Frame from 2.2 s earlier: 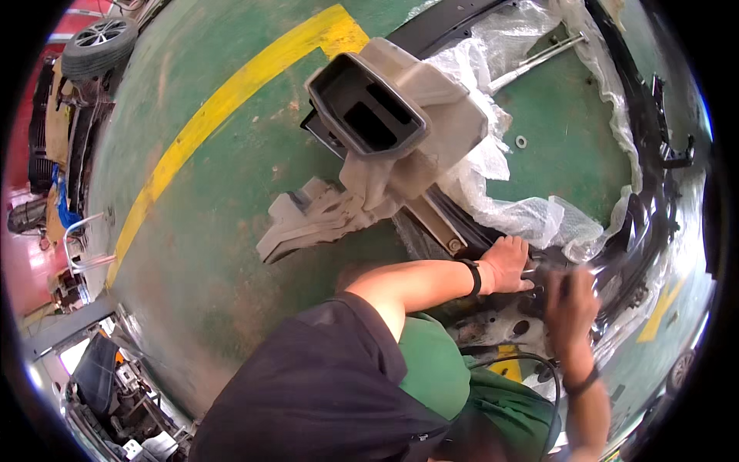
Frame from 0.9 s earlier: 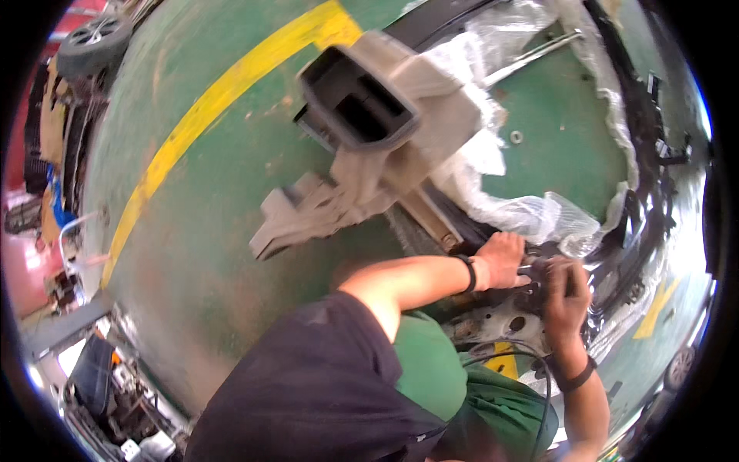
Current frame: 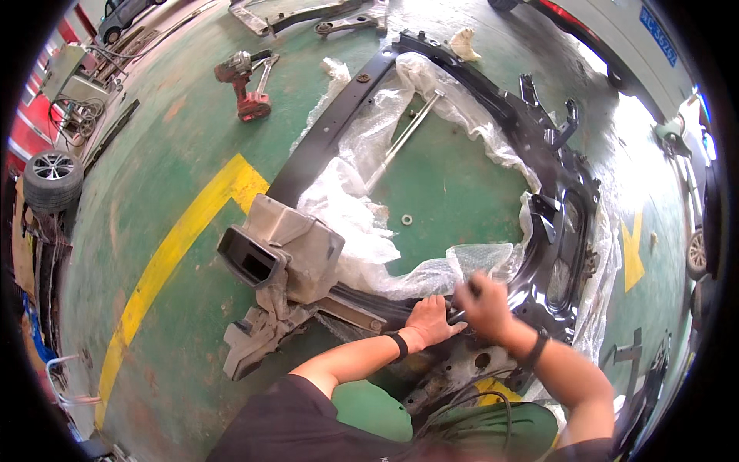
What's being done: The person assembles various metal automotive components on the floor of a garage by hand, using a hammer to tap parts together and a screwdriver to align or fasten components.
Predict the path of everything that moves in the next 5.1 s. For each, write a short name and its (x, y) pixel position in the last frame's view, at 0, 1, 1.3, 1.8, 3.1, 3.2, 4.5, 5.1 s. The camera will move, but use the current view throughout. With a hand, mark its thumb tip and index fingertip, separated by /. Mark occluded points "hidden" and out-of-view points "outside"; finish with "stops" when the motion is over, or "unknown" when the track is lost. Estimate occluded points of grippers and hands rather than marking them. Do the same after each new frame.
black-handled ratchet wrench: (461, 300) (458, 308) (485, 274) (464, 302) (451, 323) (455, 310) (485, 274) (458, 305)
right hand: (467, 277)/(476, 284) (470, 284)/(472, 288) (482, 238)/(486, 256) (466, 288)/(472, 293) (446, 316)/(457, 317) (448, 309)/(457, 310) (484, 247)/(489, 255) (456, 303)/(469, 308)

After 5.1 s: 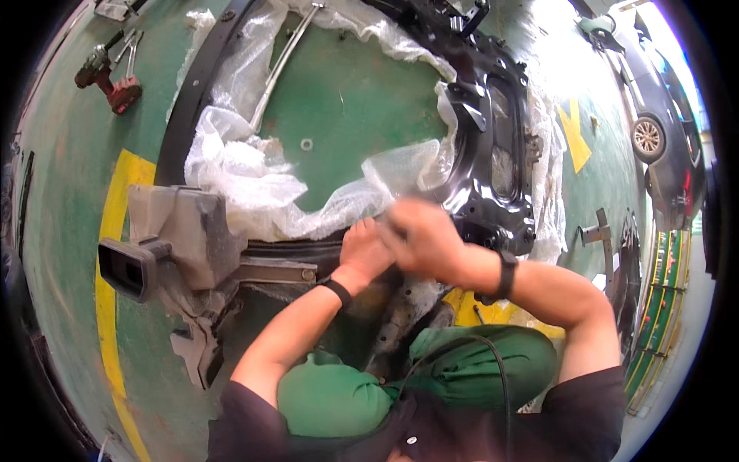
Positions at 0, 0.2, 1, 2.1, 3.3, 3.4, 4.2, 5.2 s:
black-handled ratchet wrench: (387, 229) (389, 198) (390, 193) (388, 235) (393, 233) (384, 243) (392, 236) (399, 197)
left hand: (397, 242)/(378, 230) (403, 239)/(375, 226) (405, 240)/(375, 227) (404, 243)/(374, 231) (414, 239)/(383, 224) stops
right hand: (383, 226)/(401, 228) (381, 164)/(396, 173) (382, 165)/(399, 167) (392, 234)/(403, 228) (399, 189)/(407, 193) (392, 231)/(401, 231) (402, 221)/(408, 221) (395, 166)/(410, 178)

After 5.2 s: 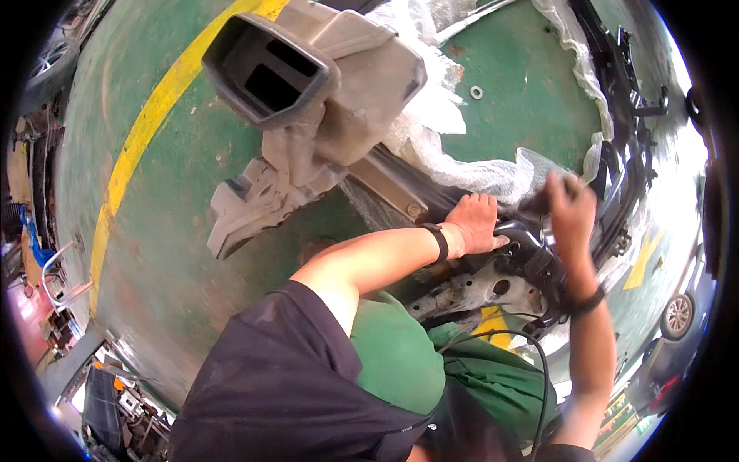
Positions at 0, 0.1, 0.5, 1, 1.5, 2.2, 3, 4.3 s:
black-handled ratchet wrench: (533, 204) (540, 196) (540, 196) (545, 193) (542, 192) (518, 228) (528, 210) (536, 196)
right hand: (550, 178)/(551, 196) (561, 161)/(557, 180) (560, 170)/(561, 185) (566, 161)/(572, 177) (557, 160)/(569, 178) (529, 214)/(542, 226) (541, 189)/(554, 201) (556, 173)/(563, 185)

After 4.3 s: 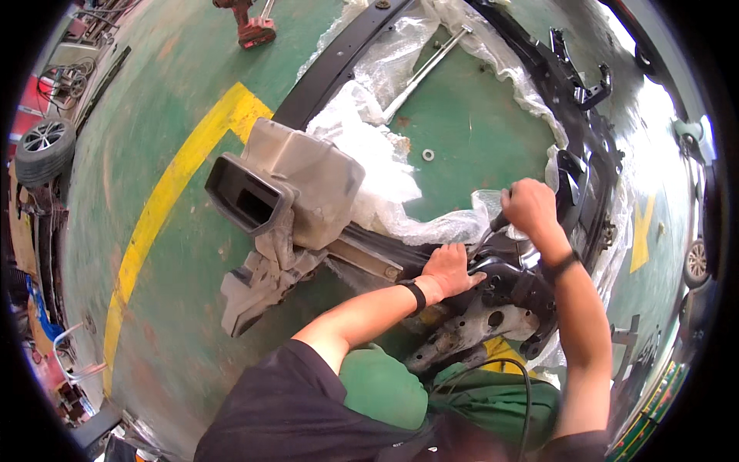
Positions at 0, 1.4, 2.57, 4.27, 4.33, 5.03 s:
black-handled ratchet wrench: (495, 226) (498, 222) (479, 262) (502, 226) (488, 231) (482, 243)
right hand: (506, 199)/(518, 207) (506, 191)/(517, 200) (491, 249)/(505, 254) (517, 186)/(522, 194) (501, 198)/(511, 205) (493, 222)/(507, 225)

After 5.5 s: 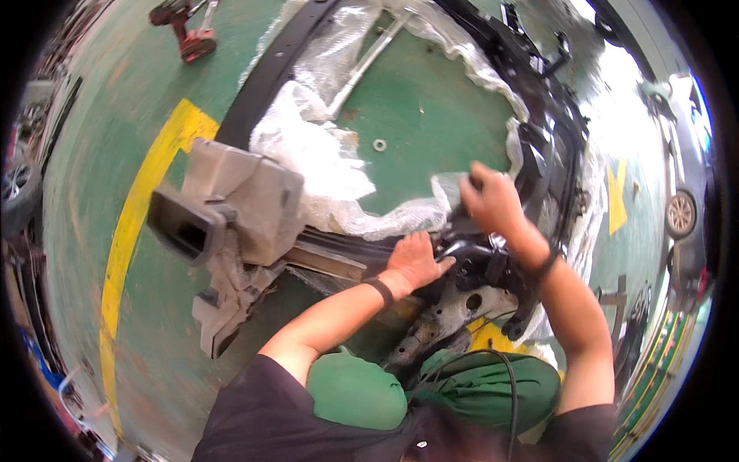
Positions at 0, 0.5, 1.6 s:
black-handled ratchet wrench: (457, 217) (459, 220) (465, 200)
right hand: (463, 180)/(476, 184) (462, 183)/(473, 187) (478, 161)/(485, 159)

